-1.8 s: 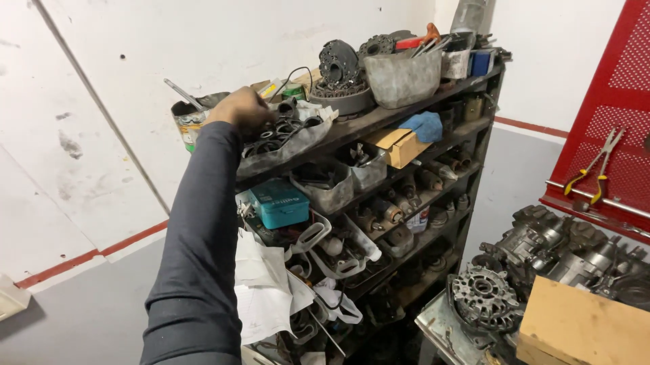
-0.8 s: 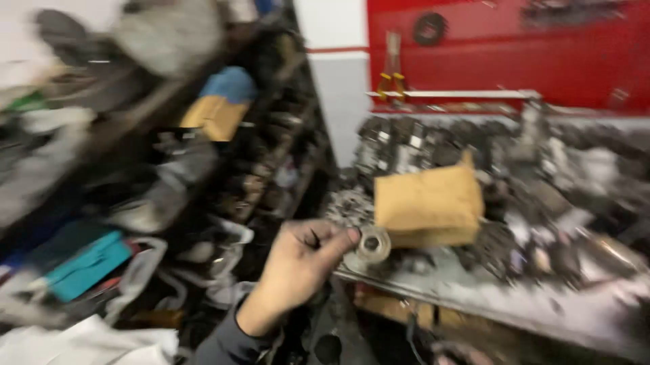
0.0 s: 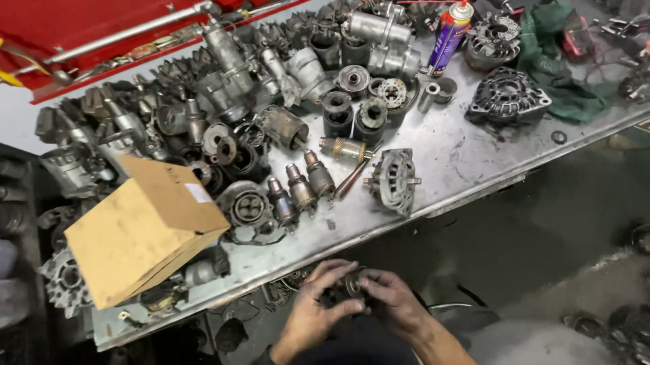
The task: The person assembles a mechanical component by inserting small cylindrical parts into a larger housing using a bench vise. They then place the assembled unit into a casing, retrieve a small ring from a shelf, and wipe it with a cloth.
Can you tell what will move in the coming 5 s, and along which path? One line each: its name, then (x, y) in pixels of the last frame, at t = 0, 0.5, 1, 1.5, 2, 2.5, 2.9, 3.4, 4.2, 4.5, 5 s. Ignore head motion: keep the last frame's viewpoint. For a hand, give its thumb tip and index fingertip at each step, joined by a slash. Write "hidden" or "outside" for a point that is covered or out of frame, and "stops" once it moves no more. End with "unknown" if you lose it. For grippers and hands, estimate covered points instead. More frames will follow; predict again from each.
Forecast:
small metal ring: (354, 285) (368, 269) (381, 219) (446, 170) (510, 101) (613, 85) (606, 94) (597, 105) (632, 101) (646, 99) hidden
green cloth: (554, 61) (554, 61) (554, 61) outside (607, 17) (645, 41) outside outside outside outside outside
left hand: (361, 307)/(354, 264) (373, 277)/(361, 252) (378, 225)/(382, 213) (442, 169)/(443, 159) (508, 100)/(500, 92) (612, 77)/(600, 79) (593, 117)/(593, 112) (597, 110)/(592, 98) (587, 131)/(583, 101) (589, 110)/(584, 100) (589, 96)/(618, 100)
right hand: (364, 280)/(355, 283) (419, 221)/(410, 231) (554, 104)/(545, 105) (587, 44)/(591, 46) unknown

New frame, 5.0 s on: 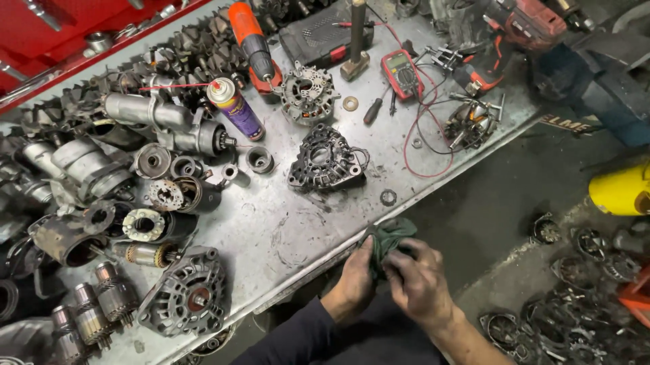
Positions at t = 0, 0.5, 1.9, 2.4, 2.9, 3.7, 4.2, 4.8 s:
small metal ring: hidden hidden (372, 255) hidden hidden (359, 258) (353, 259) (376, 254)
green cloth: (389, 243) (380, 241) (384, 252) (379, 253) (378, 249) (371, 266) (368, 263) (380, 269)
left hand: (367, 239)/(400, 237) (365, 242)/(384, 230) (357, 240)/(380, 230) (358, 252)/(375, 231) (357, 247)/(368, 237) (349, 243)/(371, 243) (345, 244)/(370, 245) (360, 257)/(380, 242)
right hand: (388, 270)/(389, 256) (383, 262)/(396, 248) (377, 270)/(396, 260) (384, 271)/(394, 257) (374, 272)/(382, 264) (366, 274)/(380, 255) (362, 276)/(372, 260) (390, 274)/(399, 274)

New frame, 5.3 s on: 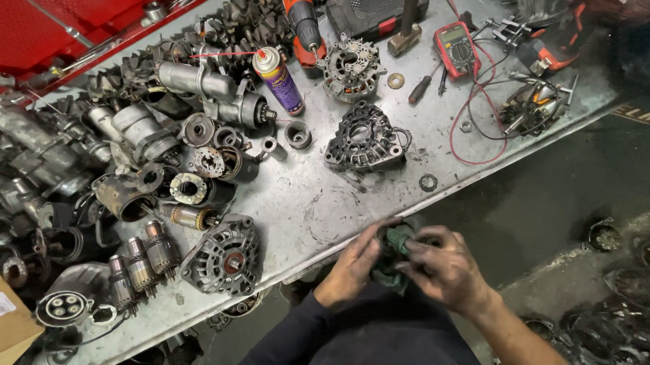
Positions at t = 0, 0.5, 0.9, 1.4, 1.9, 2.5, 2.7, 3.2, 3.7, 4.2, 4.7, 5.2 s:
small metal ring: hidden hidden hidden hidden hidden hidden hidden hidden (366, 240) (362, 240) (359, 239) (350, 246)
green cloth: (394, 253) (393, 256) (394, 256) (389, 262) (385, 269) (383, 275) (383, 270) (386, 259) (385, 251) (391, 248) (390, 248) (411, 262)
left hand: (381, 241)/(399, 224) (379, 235)/(404, 237) (383, 231)/(401, 220) (362, 225)/(400, 239) (363, 222)/(399, 244) (360, 223)/(400, 251) (359, 227)/(393, 242) (362, 232)/(394, 234) (354, 237)/(378, 226) (375, 264)/(380, 235) (332, 228)/(368, 225) (338, 241)/(351, 229)
right hand: (402, 269)/(414, 258) (396, 264)/(408, 252) (395, 262)/(412, 259) (388, 262)/(404, 255) (387, 264)/(401, 258) (389, 277)/(402, 277) (385, 269)/(397, 266) (382, 257)/(396, 236) (379, 262)/(391, 264) (385, 274)/(419, 280) (399, 272)/(411, 231) (421, 278)/(419, 233)

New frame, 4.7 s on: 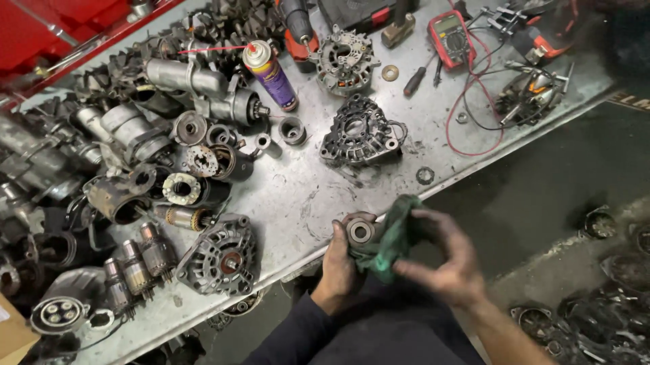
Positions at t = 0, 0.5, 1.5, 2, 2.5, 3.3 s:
small metal ring: (361, 232) (352, 239) (290, 289) (272, 295) (262, 282) hidden
green cloth: (391, 241) (412, 254) (416, 135) stops
silver alternator housing with shaft: (220, 257) (220, 257) (220, 257) (220, 257) (244, 279) (247, 277)
left hand: (334, 221)/(370, 218) (340, 234)/(352, 222) (294, 302)/(281, 275) (257, 308)/(259, 295) (239, 283)/(224, 260) (241, 280)/(232, 259)
right hand: (401, 264)/(413, 224) (423, 270)/(422, 225) (295, 292)/(296, 278) (272, 309)/(272, 279) (269, 297)/(266, 273) (262, 289)/(262, 271)

